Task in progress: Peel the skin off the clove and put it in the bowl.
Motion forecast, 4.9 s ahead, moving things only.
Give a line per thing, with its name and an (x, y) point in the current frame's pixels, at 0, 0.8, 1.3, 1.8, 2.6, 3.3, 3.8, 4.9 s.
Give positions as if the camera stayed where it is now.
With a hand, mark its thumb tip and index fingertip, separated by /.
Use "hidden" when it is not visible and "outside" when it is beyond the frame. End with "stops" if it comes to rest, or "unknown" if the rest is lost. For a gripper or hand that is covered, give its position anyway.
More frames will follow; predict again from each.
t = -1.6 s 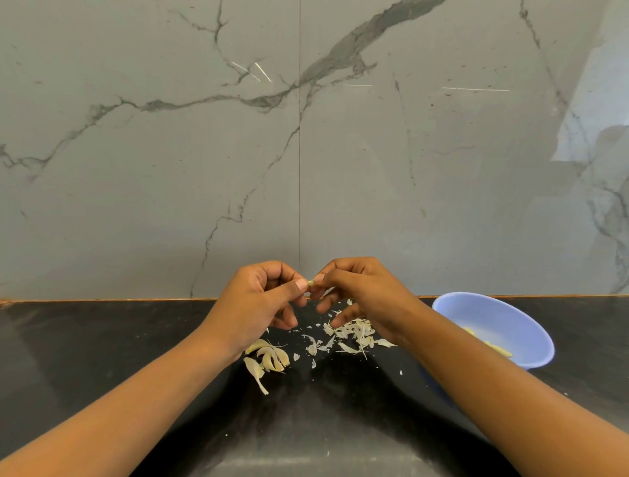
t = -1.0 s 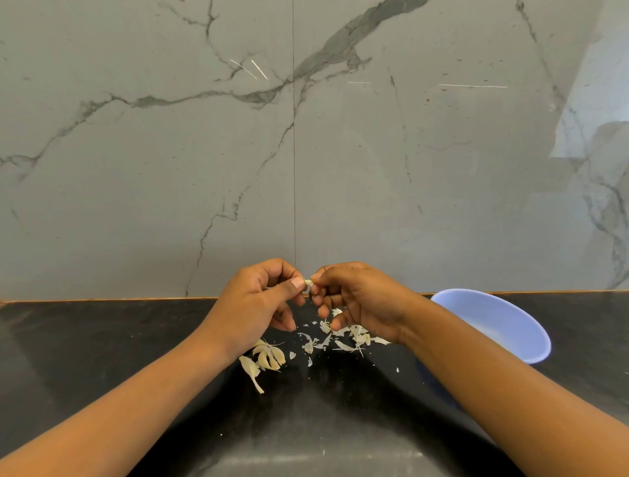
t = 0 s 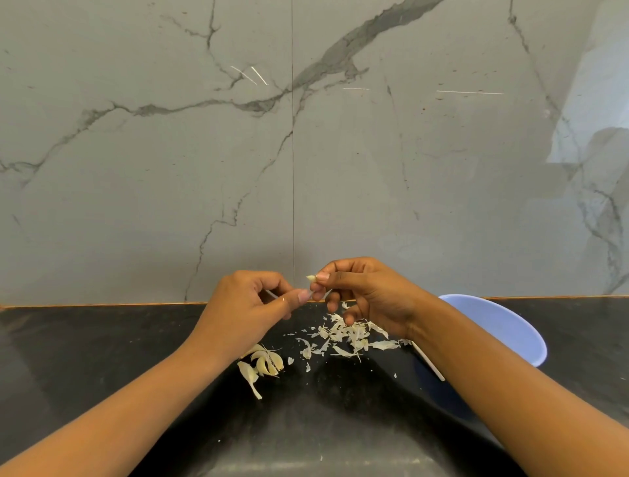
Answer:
small garlic clove: (313, 278) (307, 283) (305, 286) (308, 287) (298, 284) (307, 291) (303, 286) (303, 288)
left hand: (310, 290)/(305, 301) (301, 284)/(302, 285) (301, 283)/(300, 284) (304, 284)/(303, 282) (293, 280)/(296, 287) (302, 290)/(301, 294) (299, 287)/(299, 288) (296, 285)/(298, 287)
right hand: (313, 278)/(311, 289) (310, 276)/(308, 289) (306, 284)/(306, 288) (314, 281)/(309, 297) (304, 297)/(306, 274) (317, 278)/(315, 283) (313, 287)/(325, 275) (300, 294)/(306, 292)

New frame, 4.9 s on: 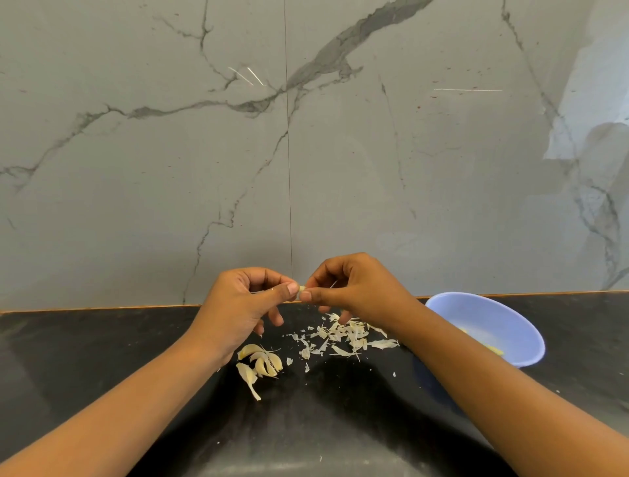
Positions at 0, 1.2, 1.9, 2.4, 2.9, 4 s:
small garlic clove: (301, 288) (295, 283) (307, 273) (299, 278) (308, 286) (222, 334)
left hand: (294, 285)/(296, 287) (291, 280)/(295, 289) (299, 280)/(304, 280) (296, 283)/(296, 281) (304, 286)/(302, 283) (208, 258)/(213, 266)
right hand: (297, 294)/(304, 292) (320, 282)/(308, 269) (310, 269)/(305, 286) (310, 263)/(312, 284) (308, 280)/(310, 284) (257, 318)/(237, 317)

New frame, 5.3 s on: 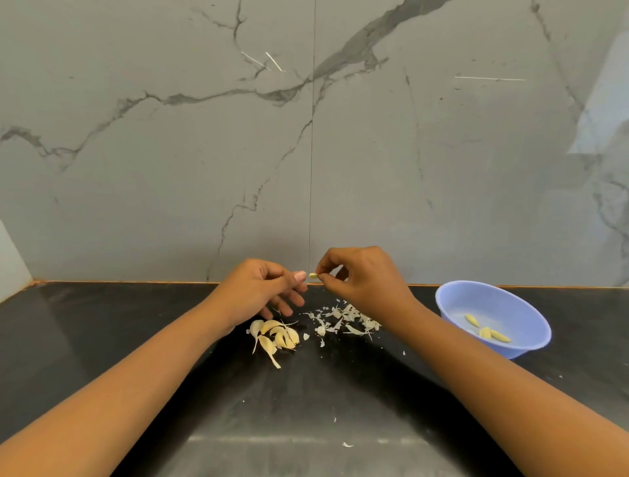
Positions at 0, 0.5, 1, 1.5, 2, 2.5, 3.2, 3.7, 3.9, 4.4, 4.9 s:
left hand: (303, 271)/(305, 288) (307, 275)/(310, 282) (295, 270)/(299, 275) (291, 296)/(294, 287) (292, 297)/(296, 286) (312, 271)/(314, 260) (310, 272)/(308, 263) (310, 276)/(311, 264) stops
right hand: (319, 272)/(318, 272) (308, 275)/(315, 276) (318, 281)/(312, 276) (319, 272)/(309, 277) (320, 281)/(313, 286) (313, 272)/(315, 264) (311, 262)/(309, 264) (311, 266)/(309, 271) (313, 268)/(311, 274) stops

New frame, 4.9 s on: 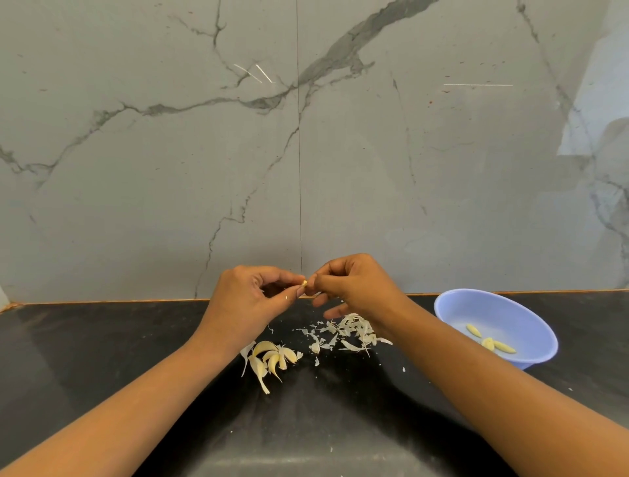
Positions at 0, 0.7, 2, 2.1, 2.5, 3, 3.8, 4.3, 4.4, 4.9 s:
small garlic clove: (305, 283) (304, 282) (306, 283) (307, 284) (306, 282) (298, 269) (304, 278) (310, 285) (311, 285) (304, 278)
left hand: (302, 291)/(307, 279) (302, 288)/(306, 283) (307, 290)/(309, 281) (306, 291)/(309, 280) (303, 290)/(308, 279) (291, 270)/(301, 270) (297, 275)/(300, 284) (310, 285)/(307, 291) (313, 286)/(309, 291) (302, 279)/(304, 285)
right hand: (308, 283)/(306, 287) (311, 286)/(312, 291) (309, 280)/(308, 284) (309, 281)/(308, 285) (306, 281)/(306, 286) (314, 274)/(317, 287) (306, 272)/(305, 280) (308, 270)/(310, 287) (308, 269)/(310, 289) (306, 275)/(308, 281)

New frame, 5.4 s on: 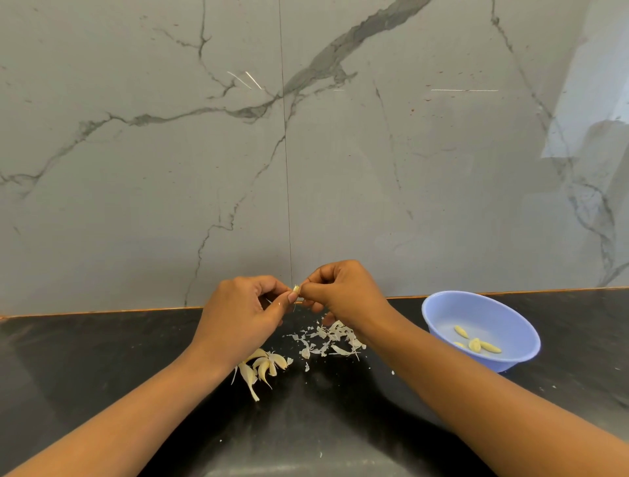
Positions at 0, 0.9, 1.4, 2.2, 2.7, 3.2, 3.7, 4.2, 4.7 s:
left hand: (298, 293)/(299, 298) (289, 285)/(294, 294) (297, 288)/(299, 296) (294, 286)/(299, 292) (295, 291)/(297, 293) (287, 285)/(291, 291) (292, 285)/(290, 293) (293, 282)/(289, 293) (284, 280)/(288, 295)
right hand: (295, 290)/(298, 294) (308, 277)/(304, 290) (303, 283)/(300, 285) (300, 277)/(300, 282) (316, 298)/(316, 293) (296, 291)/(294, 287) (293, 282)/(294, 294) (296, 285)/(293, 296) (296, 280)/(295, 283)

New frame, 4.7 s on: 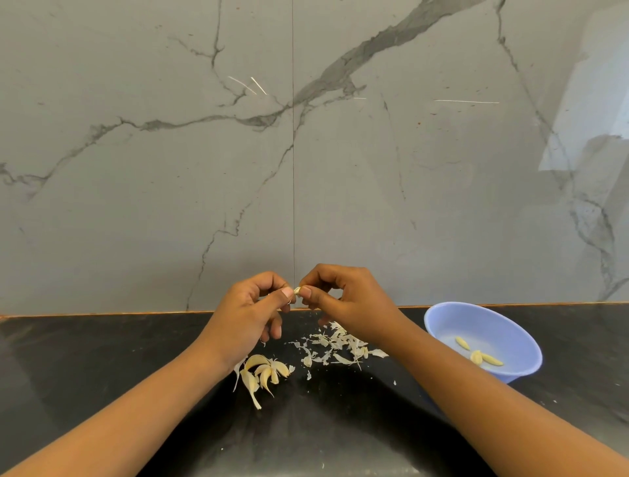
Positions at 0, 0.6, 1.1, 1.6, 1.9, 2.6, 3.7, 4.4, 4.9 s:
small garlic clove: (297, 290) (299, 294) (293, 305) (292, 307) (293, 304) (299, 294) (304, 296) (297, 305) (300, 298)
left hand: (288, 287)/(292, 302) (301, 300)/(302, 299) (300, 306)/(294, 313) (298, 305)/(291, 314) (290, 301)/(290, 307) (285, 289)/(290, 297) (308, 302)/(305, 300) (299, 308)/(296, 314) (301, 304)/(300, 304)
right hand: (300, 288)/(298, 290) (303, 293)/(299, 292) (293, 303)/(294, 300) (292, 305)/(292, 305) (294, 303)/(293, 301) (303, 295)/(298, 289) (306, 296)/(307, 299) (297, 306)/(301, 308) (302, 296)/(302, 297)

